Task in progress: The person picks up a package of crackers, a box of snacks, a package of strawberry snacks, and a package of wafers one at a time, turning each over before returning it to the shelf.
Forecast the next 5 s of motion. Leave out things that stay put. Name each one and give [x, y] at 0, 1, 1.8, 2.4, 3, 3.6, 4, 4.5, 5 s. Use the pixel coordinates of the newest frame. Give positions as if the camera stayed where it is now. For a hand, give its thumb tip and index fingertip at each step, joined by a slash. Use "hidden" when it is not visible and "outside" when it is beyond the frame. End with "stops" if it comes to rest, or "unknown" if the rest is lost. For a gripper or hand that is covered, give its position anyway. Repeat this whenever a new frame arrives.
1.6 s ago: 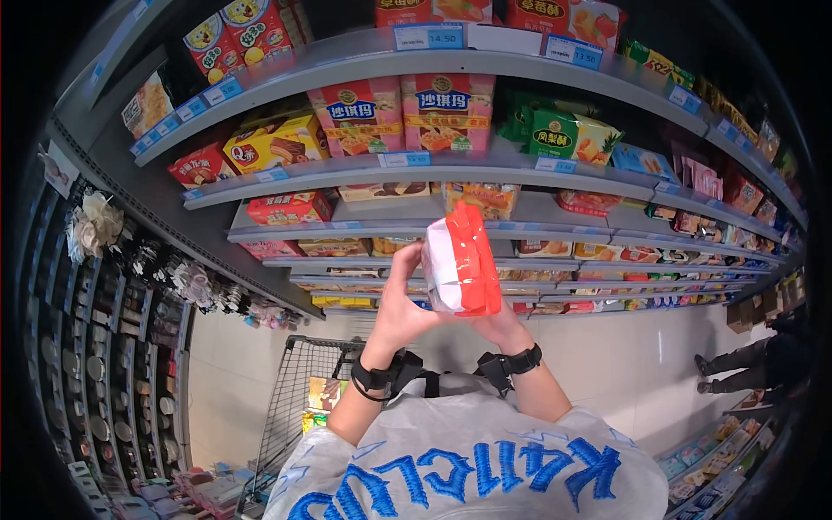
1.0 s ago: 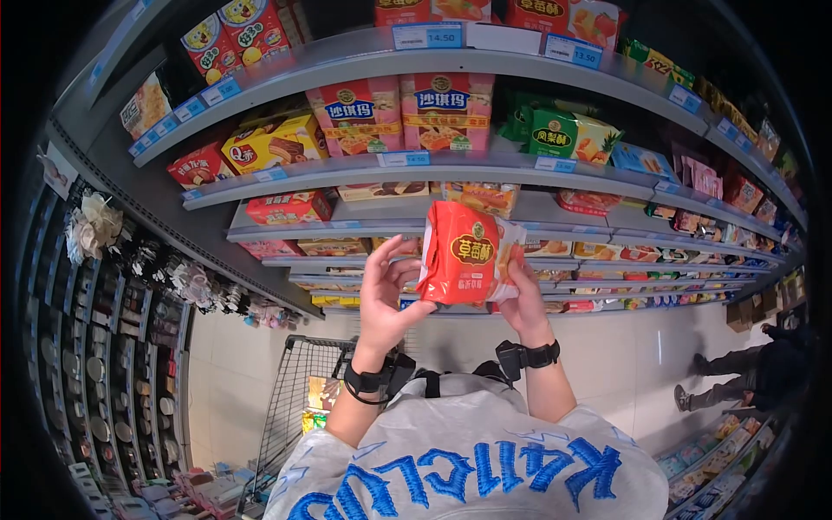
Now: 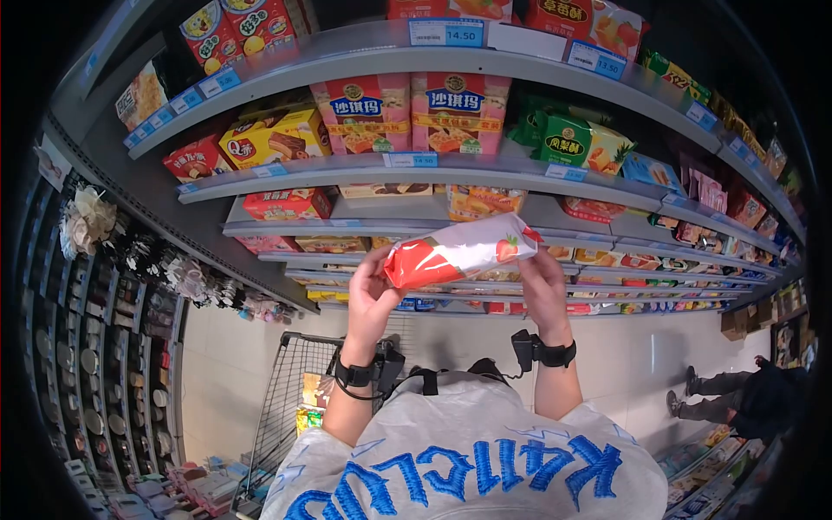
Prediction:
red and white strawberry pastry pack: [460, 252] [438, 240] [430, 256] [458, 140] outside outside outside stops
left hand: [406, 284]/[397, 247] [353, 242]/[368, 233] [345, 256]/[368, 254] [366, 170]/[363, 135] outside [394, 9]/outside [375, 186]/[342, 158] [414, 383]/[398, 373] [366, 470]/[350, 458]
right hand: [523, 262]/[516, 242] [509, 277]/[491, 238] [482, 285]/[466, 277] [517, 174]/[515, 146] outside [532, 2]/outside [522, 175]/[513, 164] [429, 340]/[420, 339] [354, 422]/[348, 414]

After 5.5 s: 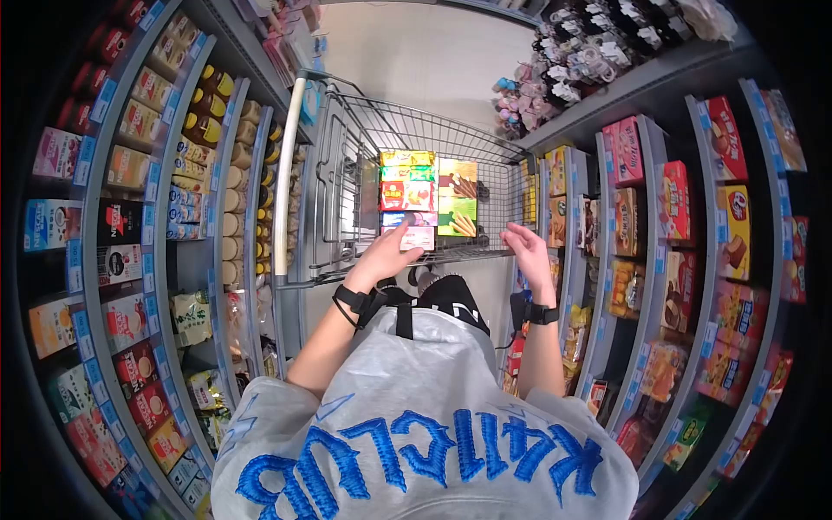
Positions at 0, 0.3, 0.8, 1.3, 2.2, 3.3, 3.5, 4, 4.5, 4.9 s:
red and white strawberry pastry pack: [407, 195] [407, 195] [407, 194] [410, 206] [454, 222] [597, 430] [603, 444] [628, 444] [638, 441] [639, 439]
left hand: [421, 251]/[408, 221] [412, 197]/[410, 202] [401, 189]/[400, 190] [402, 202]/[395, 208] [423, 209]/[417, 205] [614, 428]/[621, 414] [620, 443]/[627, 429] [648, 439]/[652, 427] [629, 449]/[665, 454] [630, 466]/[677, 439]
right hand: [508, 235]/[507, 225] [457, 201]/[459, 195] [434, 198]/[437, 199] [428, 198]/[430, 201] [491, 241]/[486, 229] [599, 467]/[605, 450] [601, 479]/[608, 462] [622, 478]/[629, 466] [635, 469]/[641, 461] [629, 477]/[634, 452]

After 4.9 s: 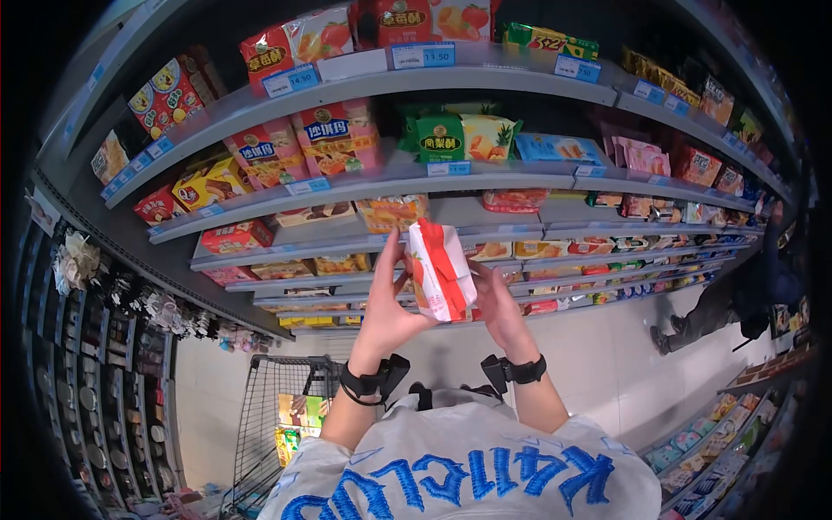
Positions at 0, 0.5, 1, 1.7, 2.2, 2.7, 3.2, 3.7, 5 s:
red and white strawberry pastry pack: [437, 270] [463, 282] [460, 260] [453, 278] [455, 258] [451, 266] [447, 267] [442, 256] [421, 154]
left hand: [450, 313]/[396, 231] [467, 326]/[426, 232] [430, 294]/[408, 232] [454, 311]/[420, 251] [441, 312]/[391, 235] [396, 277]/[382, 245] [395, 289]/[366, 237] [382, 262]/[371, 231] [337, 172]/[335, 150]
right hand: [501, 269]/[468, 261] [488, 283]/[451, 273] [505, 274]/[495, 250] [482, 273]/[451, 269] [498, 265]/[482, 250] [512, 262]/[507, 243] [512, 280]/[503, 247] [515, 259]/[511, 224] [480, 176]/[491, 141]

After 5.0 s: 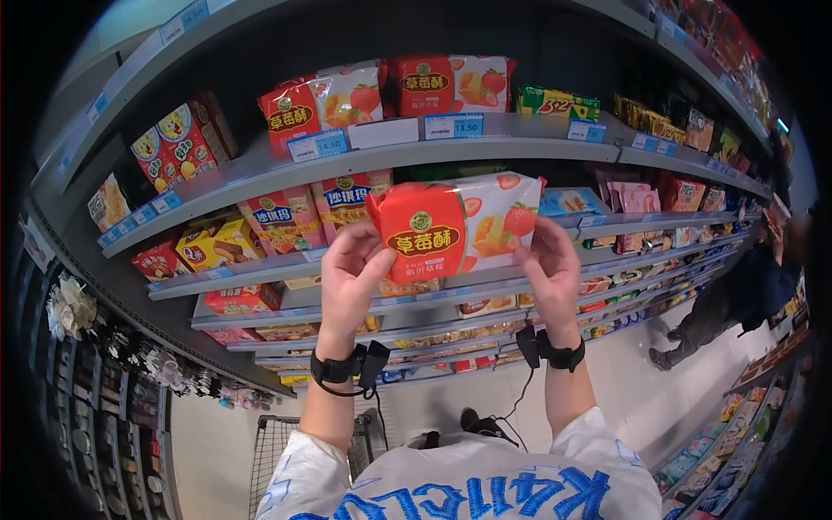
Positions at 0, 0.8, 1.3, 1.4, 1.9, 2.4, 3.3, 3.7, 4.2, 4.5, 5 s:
red and white strawberry pastry pack: [458, 229] [452, 87] stops
wire shopping cart: [293, 461] [293, 461] [293, 461] [293, 461] [293, 461] [293, 461] outside outside outside outside outside
left hand: [387, 253]/[382, 229] [410, 99]/[395, 91] [422, 118]/[413, 99] [427, 122]/[416, 100] [417, 236]/[401, 208] [369, 466]/[345, 462] outside [388, 519]/outside [419, 516]/outside [434, 513]/outside [483, 507]/outside
right hand: [520, 251]/[528, 217] [521, 101]/[523, 88] [516, 103]/[528, 84] [524, 104]/[532, 83] [466, 250]/[472, 194] [378, 440]/[354, 415] [374, 489]/[359, 475] [379, 472]/[355, 463] [400, 462]/[392, 456] [437, 463]/[409, 451] [477, 469]/[441, 450]

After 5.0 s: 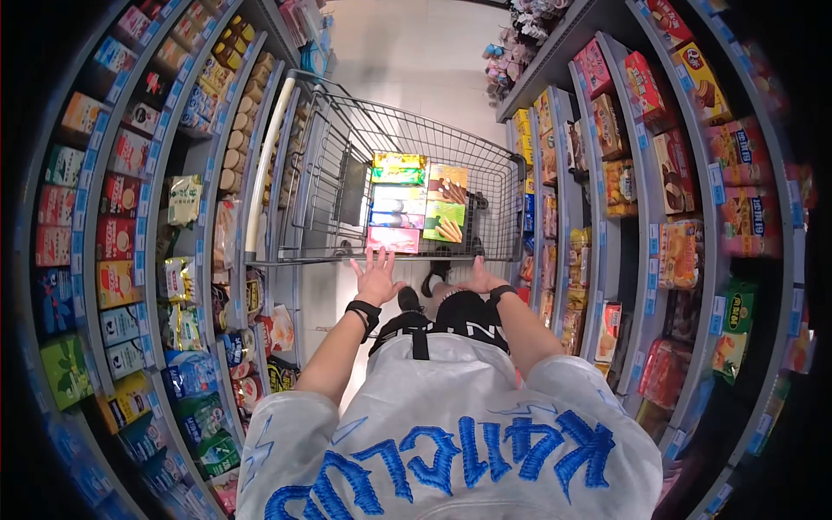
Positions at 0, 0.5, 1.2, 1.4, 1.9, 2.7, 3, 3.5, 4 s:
green and yellow 3+2 cracker pack: [398, 175] [398, 175] [398, 175] [398, 175] [401, 178] [426, 188] [429, 241] [565, 372] [609, 469]
left hand: [406, 285]/[390, 250] [419, 310]/[398, 267] [405, 193]/[399, 197] [391, 189]/[383, 191] [383, 190]/[373, 189] [398, 176]/[394, 184] [383, 232]/[382, 221] [536, 321]/[548, 296] [614, 435]/[625, 417]
right hand: [454, 288]/[479, 253] [466, 295]/[484, 266] [440, 216]/[445, 221] [428, 204]/[431, 209] [416, 183]/[421, 183] [446, 203]/[443, 204] [458, 258]/[455, 244] [570, 401]/[578, 382] [594, 479]/[606, 467]

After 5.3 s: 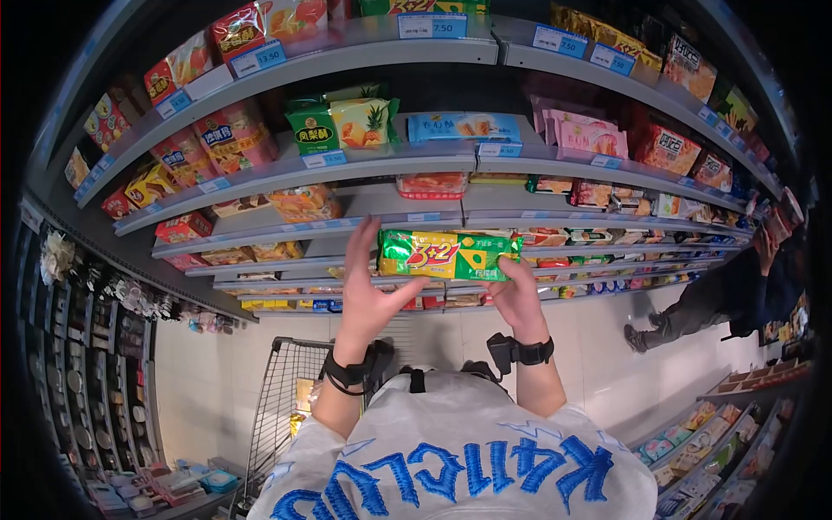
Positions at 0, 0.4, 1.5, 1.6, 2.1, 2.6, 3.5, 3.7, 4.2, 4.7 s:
green and yellow 3+2 cracker pack: [449, 255] [432, 248] [451, 231] [448, 234] [429, 240] [436, 238] [452, 236] [454, 241] [448, 242] [427, 250]
left hand: [415, 272]/[377, 220] [424, 279]/[409, 239] [437, 268]/[388, 214] [440, 267]/[411, 217] [443, 271]/[423, 238] [443, 273]/[422, 237] [396, 266]/[385, 217] [398, 264]/[381, 212] [382, 253]/[376, 220] [360, 255]/[371, 247]
right hand: [505, 259]/[487, 244] [514, 250]/[468, 245] [509, 243]/[491, 230] [501, 243]/[488, 230] [496, 245]/[469, 240] [480, 252]/[449, 250] [511, 249]/[504, 221] [511, 254]/[507, 221] [506, 244]/[501, 215] [500, 239]/[469, 244]

